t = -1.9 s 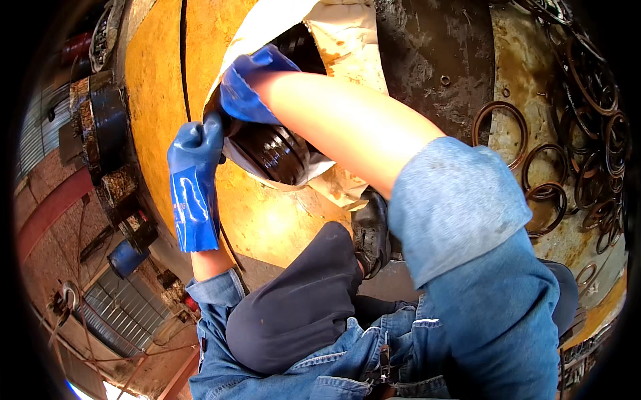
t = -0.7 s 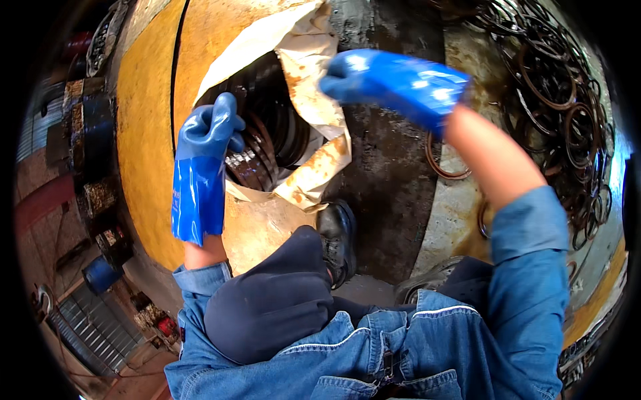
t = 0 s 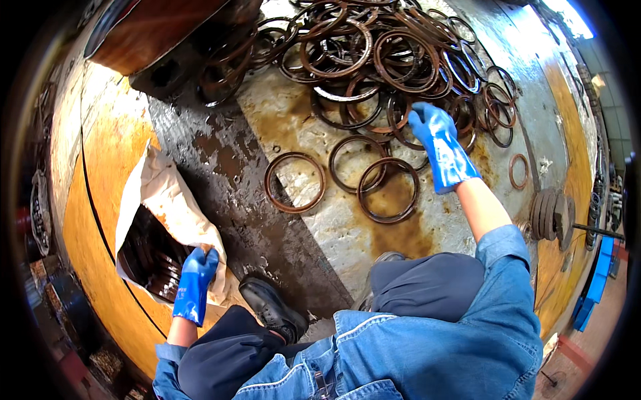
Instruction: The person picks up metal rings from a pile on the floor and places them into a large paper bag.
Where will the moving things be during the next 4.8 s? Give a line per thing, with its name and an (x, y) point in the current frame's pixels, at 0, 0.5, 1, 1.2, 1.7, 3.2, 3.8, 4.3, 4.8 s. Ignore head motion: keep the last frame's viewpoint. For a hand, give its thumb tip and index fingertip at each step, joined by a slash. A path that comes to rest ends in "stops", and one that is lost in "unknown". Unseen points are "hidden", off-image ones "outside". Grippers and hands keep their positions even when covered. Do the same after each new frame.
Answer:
large paper bag: (170, 230) (169, 222) (167, 228) (168, 229) (170, 225) (166, 232) (170, 226) (162, 230) (159, 242)
stack of rusty metal rings: (406, 62) (410, 57) (481, 63) (473, 49) (428, 64) (451, 81) (412, 118) (415, 128) (330, 134)
left hand: (213, 253)/(209, 254) (200, 254)/(201, 261) (205, 250)/(207, 258) (204, 252)/(205, 261) (205, 251)/(207, 259) (205, 250)/(206, 252) (205, 247)/(207, 250) (202, 250)/(201, 253) (173, 222)/(184, 219)
right hand: (408, 113)/(413, 105) (390, 83)/(388, 77) (464, 69)/(463, 63) (442, 73)/(447, 57) (417, 106)/(418, 90) (428, 108)/(439, 98) (382, 149)/(395, 139) (379, 151)/(392, 140) (332, 120)/(325, 113)

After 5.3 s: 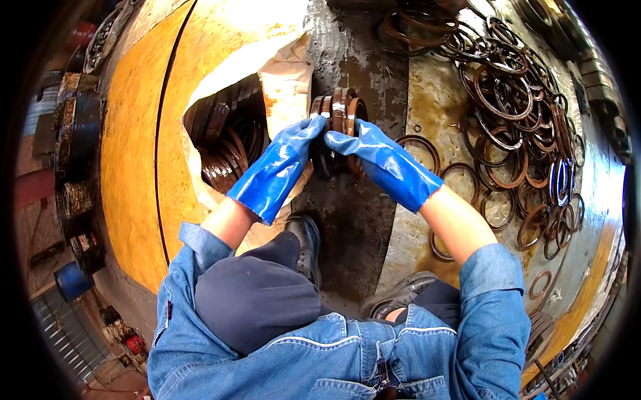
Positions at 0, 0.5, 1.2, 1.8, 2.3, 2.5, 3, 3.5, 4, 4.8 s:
stack of rusty metal rings: (338, 128) (338, 129) (344, 132) (345, 133) (362, 139) (357, 138) (334, 137) (326, 136) (330, 133) (342, 134)
rusty metal ring: hidden hidden hidden hidden hidden hidden (352, 144) (501, 231) hidden hidden
left hand: (316, 121)/(329, 122) (332, 123)/(344, 126) (345, 129)/(347, 125) (349, 135)/(350, 132) (350, 133)/(355, 132) (359, 137)/(366, 134) (342, 136)/(347, 132) (335, 135)/(342, 130) (336, 131)/(345, 127) (340, 137)/(345, 131)
right hand: (327, 136)/(322, 127) (339, 152)/(336, 143) (346, 153)/(345, 148) (353, 150)/(349, 147) (402, 149)/(399, 157) (375, 148)/(373, 154) (346, 151)/(343, 154) (502, 242)/(499, 247) (480, 316)/(488, 316) (347, 155)/(338, 148)

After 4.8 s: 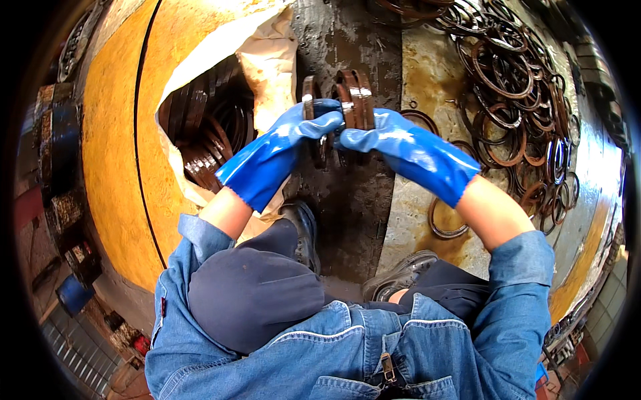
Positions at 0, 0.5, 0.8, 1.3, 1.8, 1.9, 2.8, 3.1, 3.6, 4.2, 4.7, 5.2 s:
large paper bag: (228, 105) (228, 105) (228, 105) (228, 105) (228, 105) (228, 105) (228, 105) (228, 137) (228, 114) (231, 115) (237, 122) (251, 92)
stack of rusty metal rings: (340, 114) (507, 232) (461, 324) (524, 248) (330, 103) (317, 104) (325, 91) (228, 80) (229, 136) (246, 104) stops
left hand: (337, 117)/(342, 110) (308, 105)/(319, 100) (286, 96)/(296, 94) (299, 104)/(317, 97) (317, 97)/(328, 90) (321, 85)/(330, 83) (179, 95)/(139, 86) (179, 150)/(154, 147) (170, 150)/(164, 169) (219, 163)/(213, 160) (288, 188)/(275, 179) (283, 158)/(280, 156)
right hand: (349, 139)/(337, 130) (496, 256)/(494, 257) (450, 339)/(455, 336) (517, 259)/(513, 257) (333, 117)/(321, 118) (313, 131)/(304, 121) (303, 109)/(299, 104) (204, 146)/(198, 134) (221, 188)/(229, 174) (222, 151)/(230, 146) (412, 107)/(413, 105) (491, 133)/(493, 132)

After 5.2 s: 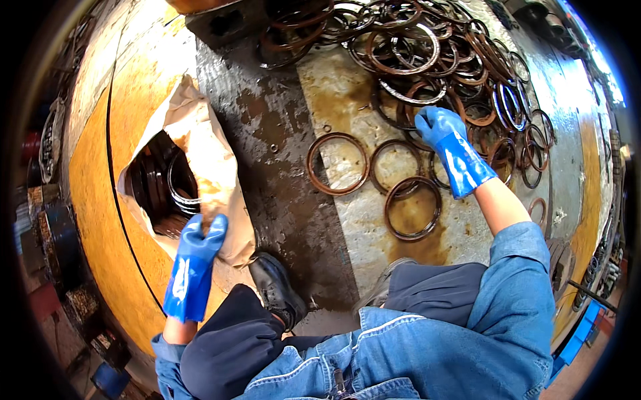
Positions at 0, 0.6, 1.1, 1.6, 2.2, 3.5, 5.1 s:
large paper bag: (188, 175) (195, 170) (190, 179) (192, 195) (193, 190) (193, 176) (199, 169)
bunch of brown metal rings: (399, 48) (409, 56) (408, 81) (142, 186) (197, 209) (217, 199) (217, 199)
left hand: (224, 222)/(224, 221) (247, 231)/(243, 214) (248, 225)/(242, 214) (262, 250)/(249, 232) (266, 255)/(255, 242) (231, 227)/(225, 233) (237, 226)/(232, 233)
right hand: (416, 118)/(420, 116) (410, 89)/(408, 84) (424, 43)/(394, 48) (190, 220)/(183, 219) (204, 210)/(201, 193) (310, 96)/(324, 84) (301, 47)/(304, 29)

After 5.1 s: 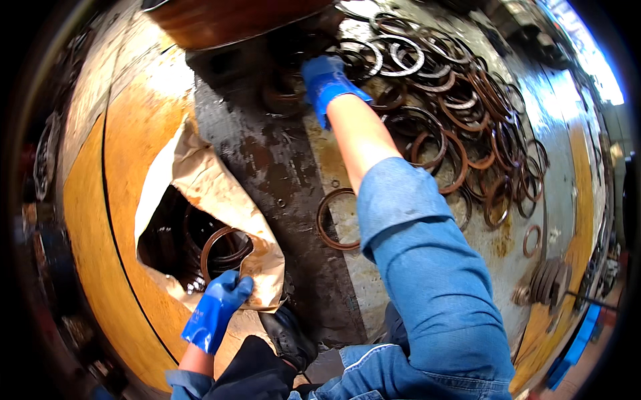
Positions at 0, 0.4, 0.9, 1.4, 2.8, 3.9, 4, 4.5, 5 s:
large paper bag: (205, 220) (211, 212) (205, 234) (198, 255) (199, 234) (197, 240) (197, 242) (199, 238) (196, 234)
bunch of dark rusty metal rings: (292, 85) (318, 77) (304, 151) (165, 215) (209, 230) (213, 233) (213, 233) (212, 231) (198, 207)
left hand: (250, 281)/(244, 286) (260, 270)/(252, 274) (257, 275)/(249, 278) (270, 288)/(263, 277) (288, 287)/(285, 274) (285, 283)/(275, 278) (285, 282)/(275, 278) (290, 281)/(286, 265) (288, 278)/(290, 270)
right hand: (308, 91)/(310, 70) (321, 91)/(324, 87) (319, 185)/(317, 170) (182, 279)/(179, 248) (219, 272)/(218, 260) (494, 301)/(499, 303) (496, 282)/(500, 284) (248, 264)/(241, 247) (200, 244)/(206, 231)

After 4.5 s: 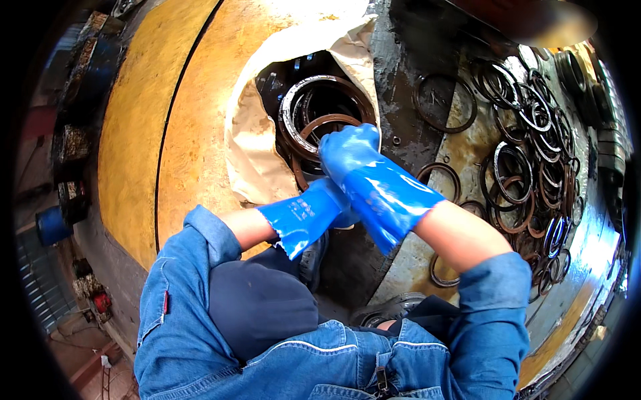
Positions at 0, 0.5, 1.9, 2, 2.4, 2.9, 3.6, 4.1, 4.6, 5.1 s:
large paper bag: (301, 115) (296, 111) (306, 116) (306, 115) (305, 118) (319, 110) (302, 113) (314, 123) (311, 114) (304, 120)
bunch of dark rusty metal rings: (325, 117) (328, 88) (337, 87) (336, 87) (335, 81) (319, 72) (321, 79) (341, 88) stops
dark metal ring: (445, 102) (445, 102) (445, 102) (445, 102) (445, 102) (445, 102) (432, 106) (417, 93) (324, 119) (337, 88)
left hand: (362, 208)/(361, 193) (360, 205)/(360, 201) (310, 103)/(278, 88) (319, 101)/(287, 92) (327, 90)/(294, 90) (304, 60)/(293, 63) (296, 64)/(282, 63) (327, 60)/(312, 69) (283, 95)/(255, 79) (250, 102)/(237, 96)
right hand: (340, 168)/(340, 150) (308, 119)/(319, 114) (370, 99)/(377, 97) (367, 95)/(370, 93) (357, 91)/(359, 92) (347, 106)/(341, 105) (407, 125)/(407, 125) (443, 111)/(422, 88) (316, 151)/(319, 141) (306, 101)/(313, 100)

